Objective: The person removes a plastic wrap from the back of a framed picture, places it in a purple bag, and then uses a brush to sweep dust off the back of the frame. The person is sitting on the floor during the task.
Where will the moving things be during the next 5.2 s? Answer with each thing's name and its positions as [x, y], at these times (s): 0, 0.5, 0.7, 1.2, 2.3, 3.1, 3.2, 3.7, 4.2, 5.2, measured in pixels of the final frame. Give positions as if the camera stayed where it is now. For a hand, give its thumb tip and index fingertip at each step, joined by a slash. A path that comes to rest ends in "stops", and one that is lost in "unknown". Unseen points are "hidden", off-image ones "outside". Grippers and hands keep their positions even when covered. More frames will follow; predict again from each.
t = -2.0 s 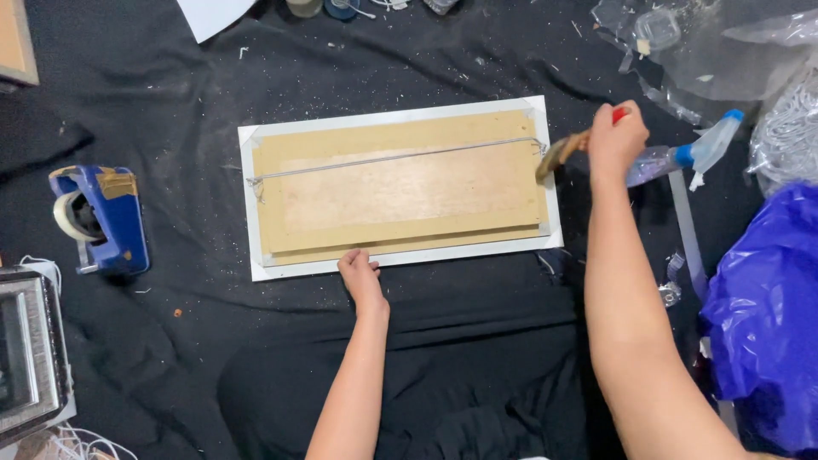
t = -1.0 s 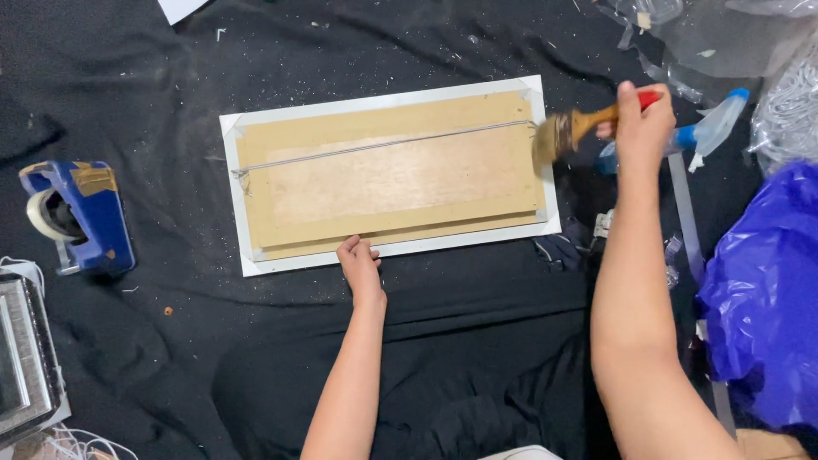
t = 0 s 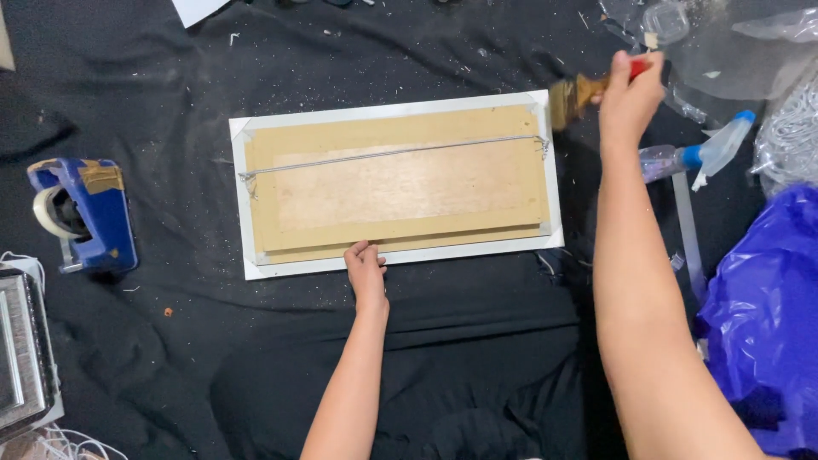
wooden paintbrush with red handle tip: [593, 89] [537, 84] [543, 91] [489, 82] [353, 104] [329, 54] [291, 83] [189, 121] [201, 133] [180, 164]
left hand: [370, 248]/[368, 243] [373, 246]/[371, 243] [373, 245]/[372, 242] [374, 244]/[373, 240] [263, 241]/[266, 239] [252, 240]/[256, 232] [256, 236]/[260, 228] [254, 235]/[256, 230] [255, 238]/[255, 232] [247, 242]/[248, 235]
right hand: [625, 52]/[626, 67] [555, 51]/[560, 63] [553, 52]/[561, 59] [511, 45]/[518, 54] [358, 63]/[368, 75] [326, 43]/[336, 44] [290, 73]/[300, 74] [180, 102]/[194, 109] [189, 130]/[202, 132] [163, 134]/[177, 145]

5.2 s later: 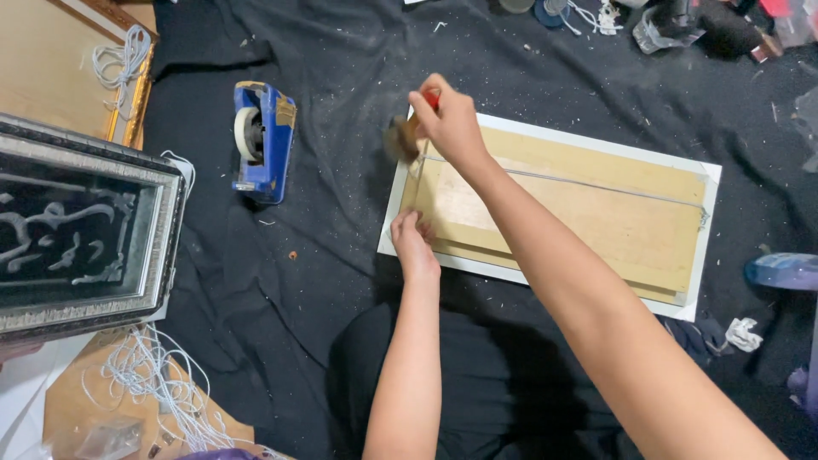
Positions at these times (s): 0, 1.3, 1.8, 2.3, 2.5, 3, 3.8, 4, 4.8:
wooden paintbrush with red handle tip: [412, 126] [528, 177] [678, 241] [564, 204] [712, 274] [456, 232] [722, 301] [633, 285] [423, 237]
left hand: [413, 216]/[411, 209] [417, 220]/[415, 220] [422, 221]/[424, 217] [393, 231]/[388, 228] [404, 224]/[400, 223] [386, 232]/[380, 228] [407, 230]/[404, 228] [411, 231]/[408, 229] [366, 251]/[359, 246]
right hand: [413, 95]/[418, 108] [543, 158]/[544, 171] [710, 217]/[709, 229] [590, 192]/[581, 196] [727, 252]/[738, 264] [464, 224]/[464, 228] [722, 286]/[723, 290] [640, 283]/[637, 288] [428, 230]/[430, 232]

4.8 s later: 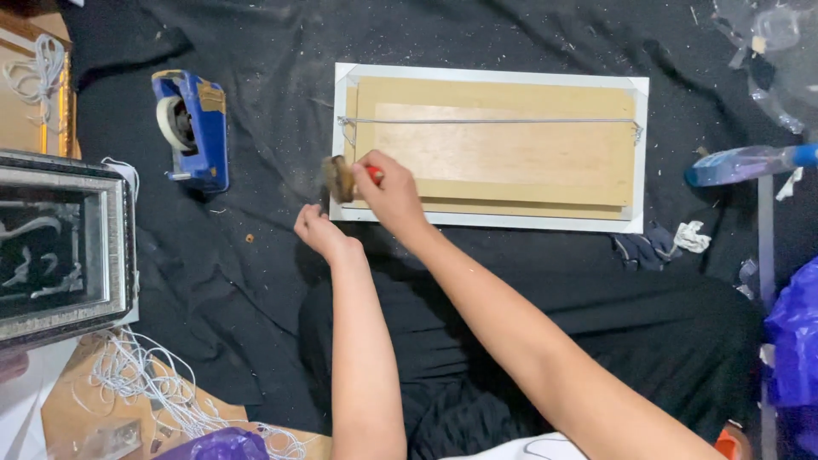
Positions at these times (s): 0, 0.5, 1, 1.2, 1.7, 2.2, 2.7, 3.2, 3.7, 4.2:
wooden paintbrush with red handle tip: [350, 176] [363, 169] [388, 167] [358, 149] [444, 140] [618, 119] [445, 87] [436, 113] [382, 167] [667, 202]
left hand: [313, 208]/[308, 206] [314, 203]/[304, 203] [332, 195]/[319, 191] [314, 199]/[306, 196] [337, 182]/[333, 178] [348, 178]/[344, 174] [342, 183]/[337, 180] [343, 178]/[338, 174] [344, 183]/[339, 179] [358, 196]/[353, 191]
right hand: [353, 168]/[357, 171] [362, 161]/[370, 169] [384, 171]/[387, 171] [364, 141]/[367, 147] [446, 141]/[445, 138] [637, 92]/[643, 98] [463, 75]/[460, 85] [437, 118]/[435, 117] [388, 157]/[389, 160] [680, 201]/[681, 199]

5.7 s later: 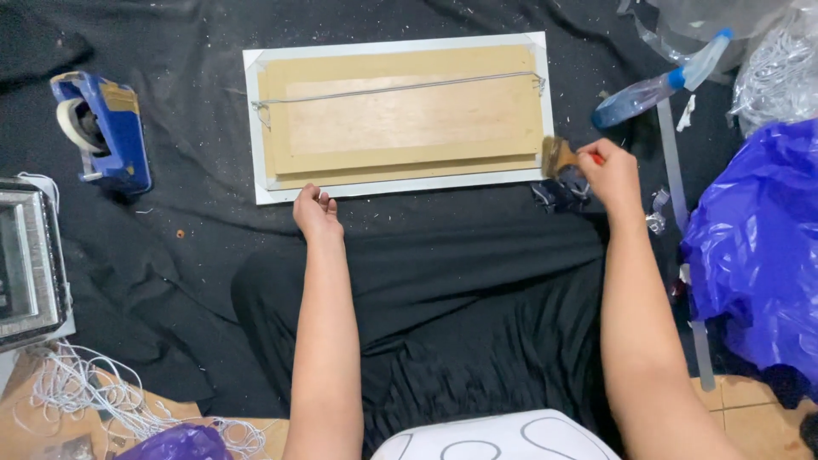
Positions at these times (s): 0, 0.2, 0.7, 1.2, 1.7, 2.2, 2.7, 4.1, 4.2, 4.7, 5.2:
wooden paintbrush with red handle tip: [567, 157] [574, 162] [526, 171] [453, 166] [318, 184] [318, 183] [247, 187] [244, 186] [237, 182] [218, 161] [208, 127]
left hand: [314, 189]/[310, 185] [314, 187]/[309, 184] [305, 187]/[301, 184] [238, 188]/[236, 185] [239, 199]/[240, 200] [230, 195]/[231, 196] [205, 198]/[204, 197] [206, 209]/[207, 211] [209, 208]/[209, 209] [203, 205]/[209, 208] [204, 203]/[210, 206]
right hand: [578, 156]/[577, 152] [592, 154]/[592, 153] [536, 167]/[538, 169] [466, 162]/[471, 166] [323, 181]/[331, 183] [297, 186]/[313, 184] [240, 197]/[247, 190] [218, 167]/[238, 169] [216, 172]/[231, 171] [199, 148]/[214, 147] [213, 150]/[217, 151]

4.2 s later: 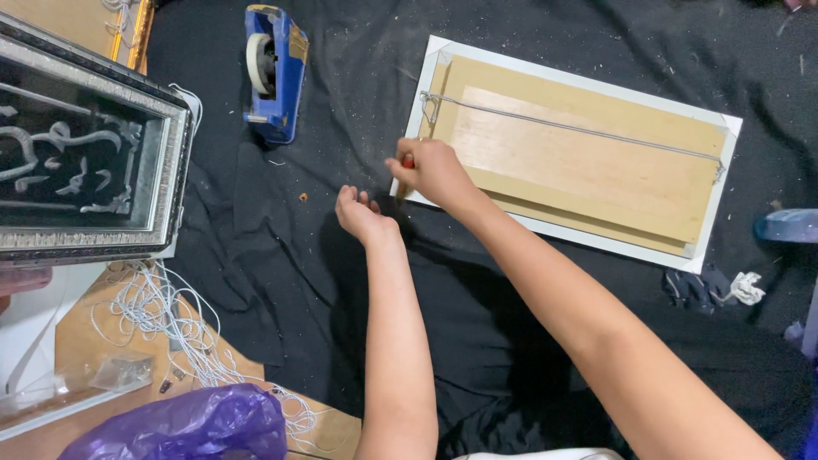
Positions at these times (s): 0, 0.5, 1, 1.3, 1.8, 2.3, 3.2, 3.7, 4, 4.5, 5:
wooden paintbrush with red handle tip: [404, 181] [395, 155] [397, 117] [376, 156] [395, 169] [410, 165] [405, 99] [402, 79] [396, 124] [407, 74] [411, 106]
left hand: [349, 189]/[344, 188] [347, 186]/[347, 188] [348, 183]/[350, 186] [348, 180]/[351, 185] [348, 185]/[347, 189] [350, 181]/[351, 185] [359, 177]/[358, 177] [365, 173]/[364, 173] stops
right hand: [388, 166]/[402, 168] [383, 136]/[396, 140] [390, 140]/[396, 143] [377, 167]/[385, 162] [390, 165]/[404, 169] [392, 138]/[413, 142] [391, 76]/[411, 71] [391, 82]/[406, 73] [377, 103]/[396, 100] [390, 48]/[411, 53] [389, 87]/[404, 74]

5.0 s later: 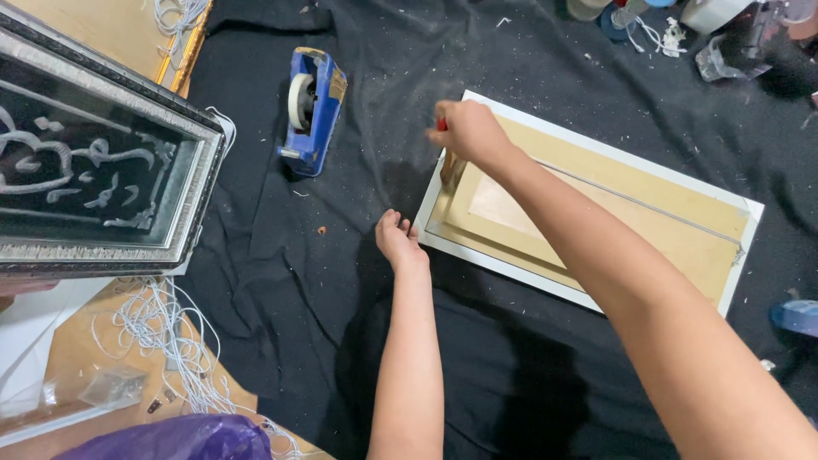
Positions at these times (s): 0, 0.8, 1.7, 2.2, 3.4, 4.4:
wooden paintbrush with red handle tip: [449, 160] [476, 97] [573, 179] [563, 187] [449, 123] [439, 133]
left hand: [393, 214]/[390, 212] [393, 217]/[394, 211] [396, 215]/[394, 212] [404, 212]/[403, 208] [406, 210]/[405, 207] [407, 211]/[409, 205]
right hand: [430, 140]/[446, 130] [471, 84]/[481, 83] [504, 162]/[515, 151] [495, 187]/[496, 180] [440, 120]/[447, 109] [427, 101]/[441, 116]

